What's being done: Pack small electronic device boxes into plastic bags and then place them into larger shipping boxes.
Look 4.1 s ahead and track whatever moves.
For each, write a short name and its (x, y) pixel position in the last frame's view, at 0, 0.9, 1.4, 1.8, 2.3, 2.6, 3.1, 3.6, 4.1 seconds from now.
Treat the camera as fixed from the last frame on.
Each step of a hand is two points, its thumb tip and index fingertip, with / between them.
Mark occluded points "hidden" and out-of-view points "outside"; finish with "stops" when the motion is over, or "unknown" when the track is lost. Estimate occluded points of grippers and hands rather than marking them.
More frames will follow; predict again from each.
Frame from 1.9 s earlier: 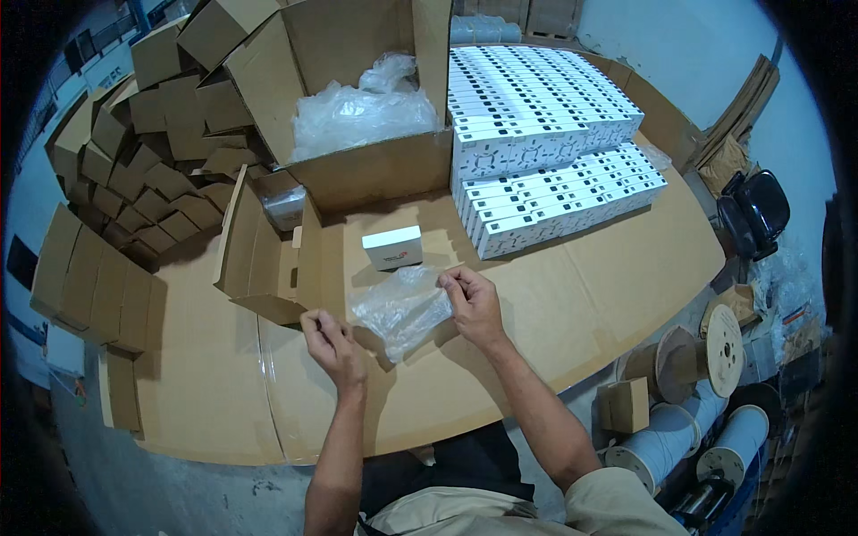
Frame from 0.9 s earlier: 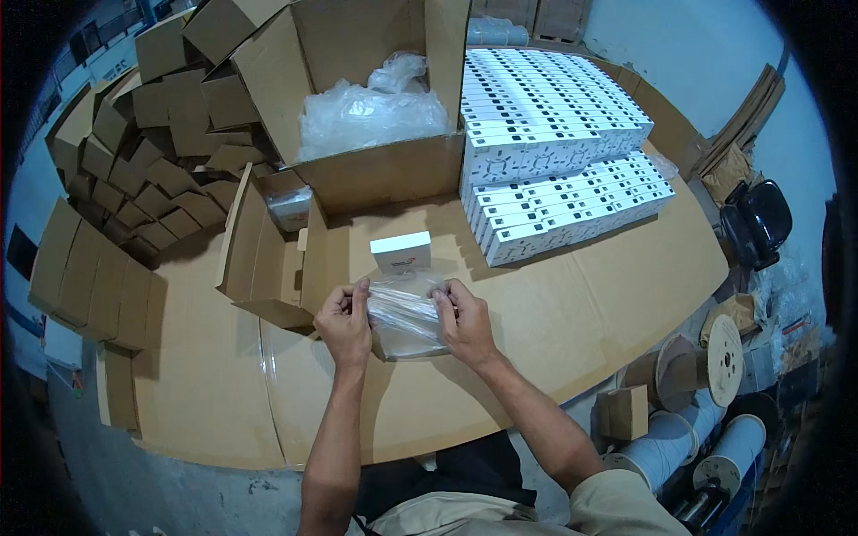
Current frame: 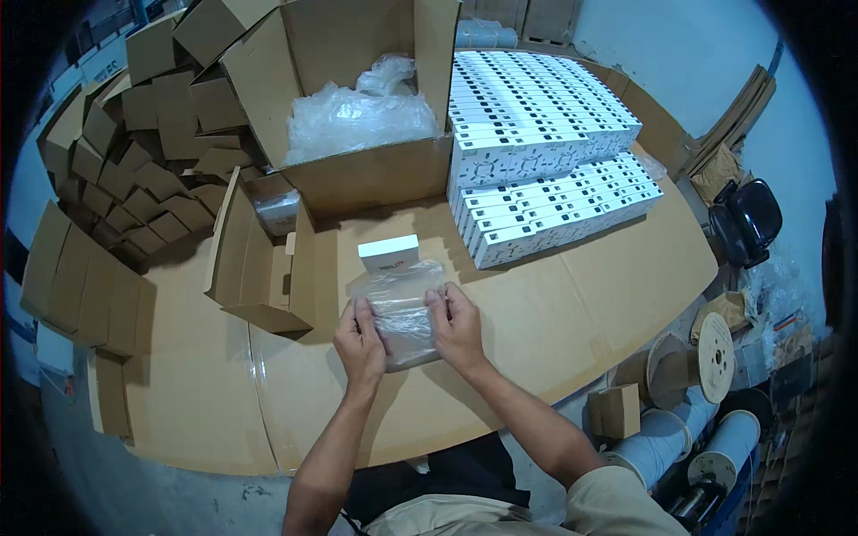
left hand: (363, 298)/(375, 316) (360, 295)/(365, 298) (407, 329)/(392, 312) (407, 326)/(392, 313) (405, 320)/(388, 304) (410, 325)/(391, 300) (412, 336)/(395, 312) (404, 337)/(388, 312) (403, 335)/(387, 311)
right hand: (431, 291)/(428, 298) (429, 296)/(427, 303) (440, 289)/(437, 299) (424, 285)/(424, 263) (426, 299)/(429, 291) (414, 301)/(417, 293) (405, 274)/(405, 272) (436, 243)/(423, 227) (420, 256)/(421, 231)

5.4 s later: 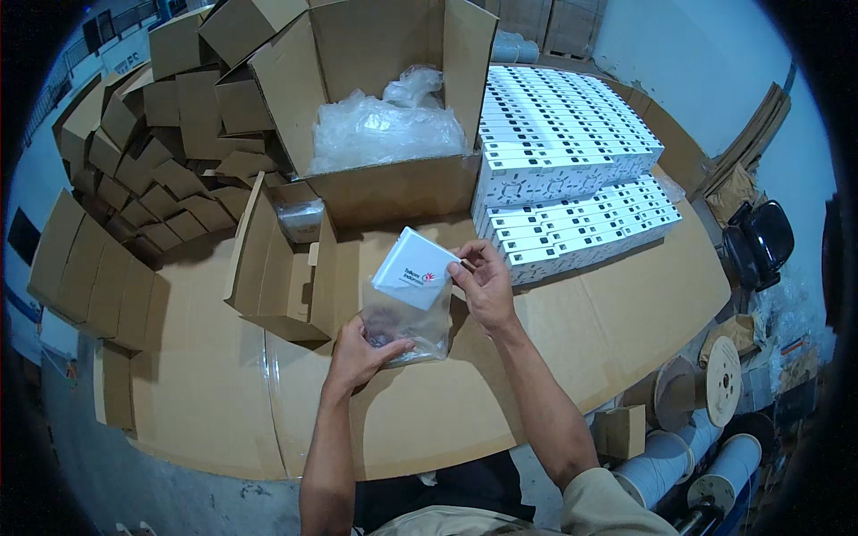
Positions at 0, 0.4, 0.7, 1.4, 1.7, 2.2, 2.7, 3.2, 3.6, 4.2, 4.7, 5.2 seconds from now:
clear plastic bag: (406, 319) (408, 321) (410, 326) (413, 306) (412, 301) (409, 289) (412, 298) stops
small white device box with logo: (417, 269) (411, 289) (408, 305) (413, 309) (412, 307) (410, 293) (412, 300) (417, 298) stops
left hand: (414, 345)/(394, 317) (412, 341)/(395, 308) (396, 313)/(395, 303) (387, 287)/(391, 286) (371, 274)/(390, 274) (374, 272)/(389, 267) (401, 294)/(403, 291) (393, 278)/(386, 284) (392, 277)/(384, 287) (392, 277)/(384, 285) (395, 278)/(372, 269) (414, 300)/(409, 280)
right hand: (450, 266)/(457, 255) (441, 274)/(447, 262) (431, 280)/(435, 268) (429, 279)/(421, 278) (440, 269)/(425, 268) (435, 271)/(424, 259) (429, 294)/(425, 285) (430, 277)/(445, 282) (449, 267)/(451, 271) (434, 293)/(422, 284) stops

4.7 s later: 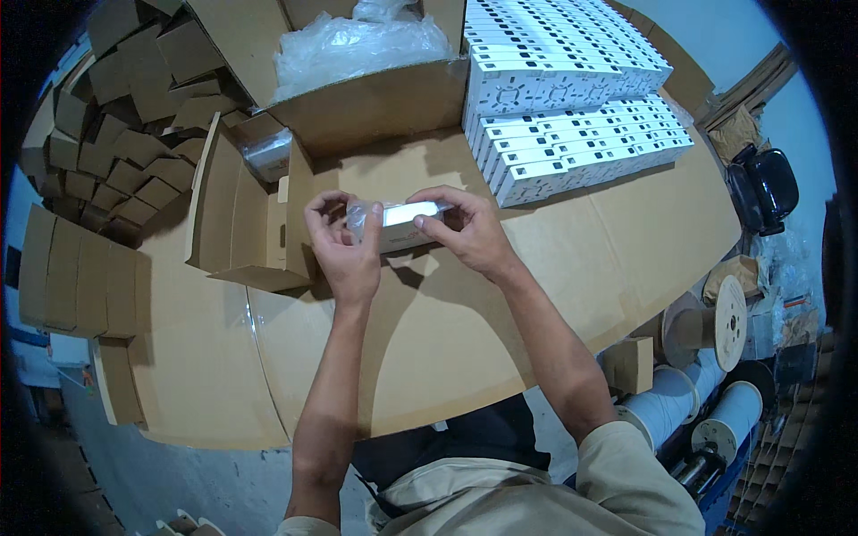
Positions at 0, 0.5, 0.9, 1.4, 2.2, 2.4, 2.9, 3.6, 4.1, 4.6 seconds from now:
clear plastic bag: (399, 225) (405, 220) (398, 221) (398, 225) (314, 141) (280, 135) (268, 158) (277, 172) (269, 163) (269, 163)
small white device box with logo: (404, 226) (405, 220) (398, 221) (397, 225) (317, 142) (281, 135) (269, 158) (280, 175) (270, 166) (270, 166)
left hand: (380, 204)/(354, 197) (405, 228)/(397, 205) (404, 227)/(389, 203) (405, 231)/(394, 215) (409, 337)/(369, 301) (407, 331)/(374, 300) (405, 330)/(377, 301) (404, 328)/(379, 300) (396, 312)/(378, 285) (394, 242)/(382, 217)
right hand: (421, 222)/(412, 205) (419, 219)/(412, 202) (416, 218)/(411, 204) (428, 223)/(418, 198) (351, 150)/(351, 128) (317, 135)/(316, 119) (299, 146)/(279, 128) (302, 152)/(295, 152) (321, 155)/(310, 117) (595, 101)/(595, 76)

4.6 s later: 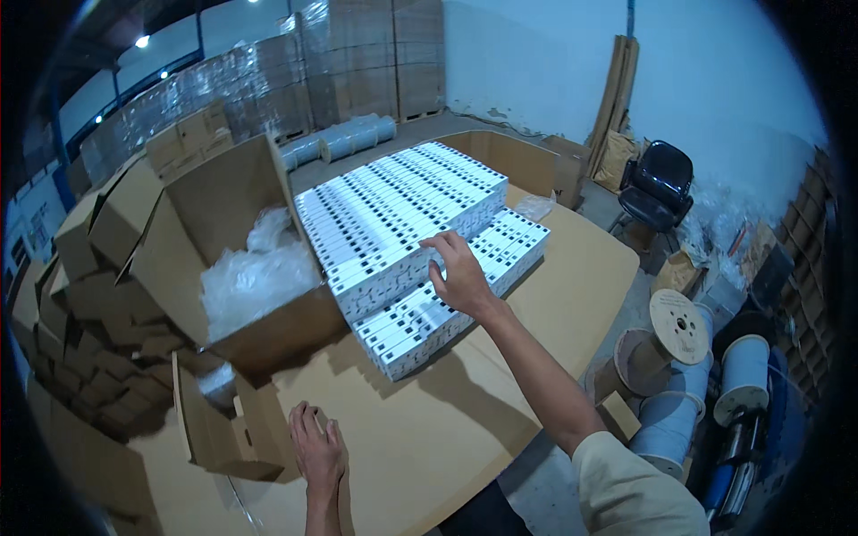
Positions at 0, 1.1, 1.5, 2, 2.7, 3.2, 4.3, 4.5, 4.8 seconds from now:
small white device box with logo: hidden (449, 271) (407, 314) (313, 424) (309, 379) stops
clear plastic bag: hidden hidden hidden hidden hidden hidden hidden (226, 257) (214, 228)
left hand: (330, 427)/(314, 411) (326, 416)/(310, 402) (327, 415)/(306, 401) (298, 430)/(305, 419) (309, 401)/(293, 382) (309, 406)/(280, 383) (230, 263)/(223, 262) (224, 253)/(221, 248) (201, 215)/(200, 211)
right hand: (433, 266)/(424, 247) (462, 273)/(453, 257) (429, 315)/(416, 297) (349, 420)/(326, 409) (343, 384)/(345, 362) (348, 389)/(345, 358) (361, 405)/(353, 381) stops

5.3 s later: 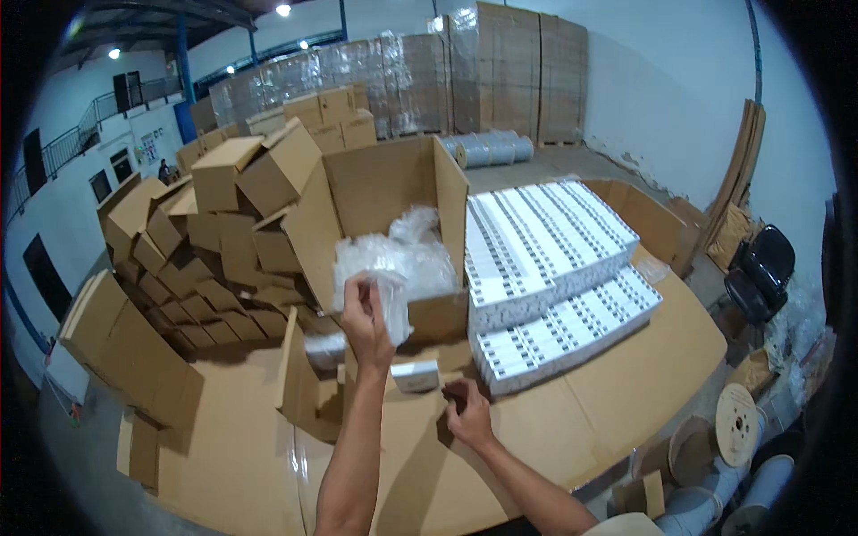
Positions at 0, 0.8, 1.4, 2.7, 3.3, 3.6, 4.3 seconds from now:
clear plastic bag: (387, 306) (430, 423) (416, 424) (432, 429) (431, 426) (420, 436) (431, 419)
left hand: (381, 285)/(378, 278) (401, 415)/(409, 406) (391, 407)/(397, 405) (429, 423)/(418, 409) (415, 416)/(407, 405) (388, 403)/(394, 407) (418, 416)/(416, 412)
right hand: (455, 400)/(455, 387) (437, 421)/(445, 402) (439, 424)/(442, 403) (474, 407)/(471, 381) (471, 399)/(464, 392) (445, 412)/(443, 412) (457, 406)/(458, 406)

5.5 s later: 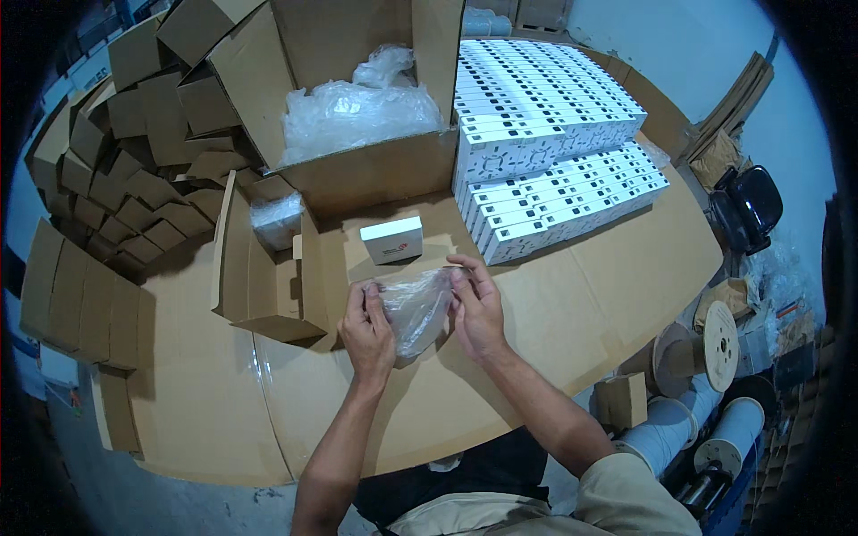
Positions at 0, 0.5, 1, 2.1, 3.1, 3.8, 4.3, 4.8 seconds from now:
small white device box with logo: (393, 240) (393, 240) (393, 240) (393, 240) (393, 240) (393, 240) (393, 238) (398, 220)
clear plastic bag: (413, 310) (405, 315) (407, 311) (417, 305) (400, 311) (403, 293) (393, 294) (393, 294)
left hand: (372, 285)/(381, 289) (354, 281)/(364, 284) (357, 284)/(367, 289) (418, 314)/(408, 308) (416, 310)/(403, 296) (418, 319)/(404, 303) (414, 318)/(395, 294) (414, 321)/(396, 296)
right hand: (450, 274)/(443, 266) (438, 282)/(436, 295) (429, 286)/(429, 279) (457, 255)/(450, 250) (407, 298)/(408, 281) (446, 214)/(427, 205) (419, 243)/(412, 223) (438, 231)/(446, 218)

